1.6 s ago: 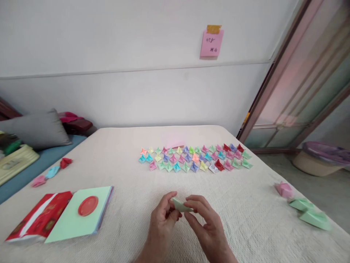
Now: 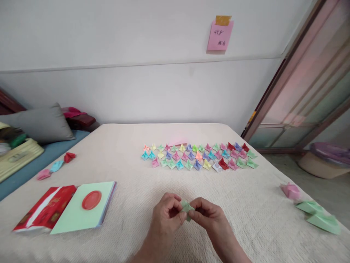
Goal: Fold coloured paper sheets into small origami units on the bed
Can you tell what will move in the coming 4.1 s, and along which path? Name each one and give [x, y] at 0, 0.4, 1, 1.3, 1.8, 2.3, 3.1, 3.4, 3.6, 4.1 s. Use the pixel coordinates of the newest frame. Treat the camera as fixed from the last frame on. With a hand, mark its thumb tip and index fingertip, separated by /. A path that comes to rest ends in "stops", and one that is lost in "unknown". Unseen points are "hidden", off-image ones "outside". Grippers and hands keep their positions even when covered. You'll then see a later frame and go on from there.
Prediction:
light green origami boat: [186, 209] [190, 212] [182, 219] [184, 212] [186, 206] [190, 187] [182, 185] stops
left hand: [185, 213]/[182, 216] [190, 213]/[184, 204] [180, 210]/[178, 218] [183, 206]/[182, 213] [186, 209]/[182, 197] [192, 193]/[185, 184] [180, 185]/[180, 186] [181, 185]/[180, 185] [184, 189]/[181, 187] [182, 188]/[180, 187]
right hand: [189, 210]/[192, 215] [190, 210]/[196, 208] [188, 214]/[192, 228] [183, 221]/[184, 226] [190, 210]/[194, 205] [193, 193]/[199, 184] [184, 188]/[187, 185] [184, 187]/[185, 185] [184, 188]/[184, 188] [183, 187]/[184, 189]

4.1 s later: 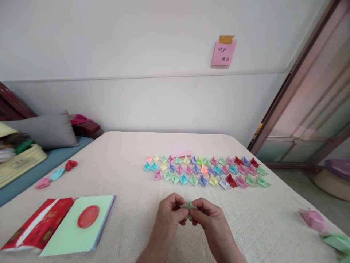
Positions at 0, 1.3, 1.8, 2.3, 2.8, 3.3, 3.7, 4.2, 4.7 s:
left hand: [188, 210]/[186, 210] [190, 210]/[187, 210] [187, 212]/[191, 210] [190, 214]/[188, 206] [187, 207]/[183, 194] [190, 206]/[189, 206] [184, 201]/[184, 214] [196, 210]/[192, 221] [190, 206]/[188, 217]
right hand: [189, 210]/[190, 212] [192, 209]/[191, 206] [197, 214]/[197, 216] [196, 211]/[194, 214] [195, 211]/[194, 201] [193, 207]/[196, 215] [190, 208]/[192, 216] [193, 206]/[199, 218] [193, 203]/[198, 217]

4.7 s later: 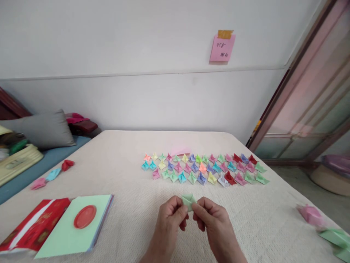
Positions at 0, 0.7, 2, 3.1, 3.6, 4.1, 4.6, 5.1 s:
light green origami boat: [189, 202] [190, 204] [187, 211] [188, 209] [187, 208] [189, 210] [186, 211] [185, 211]
left hand: [187, 205]/[186, 216] [181, 197]/[187, 208] [187, 210]/[186, 210] [191, 216]/[185, 217] [189, 211]/[185, 201] [187, 206]/[189, 206] [183, 204]/[184, 212] [182, 201]/[182, 213]
right hand: [191, 202]/[196, 216] [193, 204]/[191, 210] [188, 211]/[191, 214] [190, 213]/[190, 222] [192, 208]/[193, 218] [194, 209]/[199, 223] [190, 209]/[196, 224] [189, 209]/[197, 224]

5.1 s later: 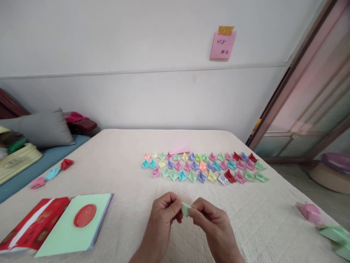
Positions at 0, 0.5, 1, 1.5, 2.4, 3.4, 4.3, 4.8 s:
light green origami boat: [186, 210] [187, 213] [190, 206] [188, 201] [188, 204] [190, 204] [187, 204] [189, 209]
left hand: [183, 199]/[183, 211] [184, 204]/[182, 216] [193, 209]/[188, 221] [187, 201]/[188, 213] [186, 208]/[183, 220] [189, 204]/[190, 206] [184, 205]/[187, 209] [185, 208]/[191, 212]
right hand: [190, 207]/[198, 222] [187, 210]/[191, 221] [193, 207]/[199, 221] [195, 202]/[198, 217] [191, 209]/[195, 211] [191, 203]/[191, 214] [194, 204]/[194, 198] [195, 208]/[190, 211]

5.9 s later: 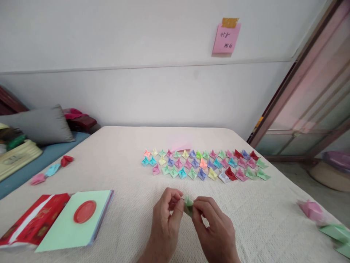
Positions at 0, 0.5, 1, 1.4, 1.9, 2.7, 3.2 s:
light green origami boat: [188, 206] [189, 207] [189, 203] [189, 199] [189, 204] [186, 205] [180, 205]
left hand: [182, 198]/[184, 199] [186, 198]/[184, 202] [182, 195]/[182, 198] [181, 194]/[181, 195] [184, 204]/[186, 197] [176, 200]/[179, 194] [173, 193]/[173, 190]
right hand: [196, 207]/[192, 212] [194, 208]/[190, 213] [201, 201]/[201, 208] [203, 197]/[203, 200] [196, 203]/[197, 196] [193, 209]/[193, 197] [187, 214]/[180, 215]

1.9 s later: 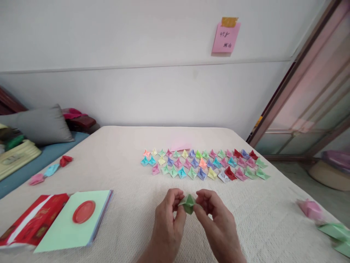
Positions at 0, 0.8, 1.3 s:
light green origami boat: [188, 204] [185, 205] [179, 204]
left hand: [183, 203]/[185, 197] [175, 199]/[178, 194] [172, 193]/[173, 190]
right hand: [195, 202]/[197, 196] [193, 208]/[193, 197] [187, 214]/[180, 215]

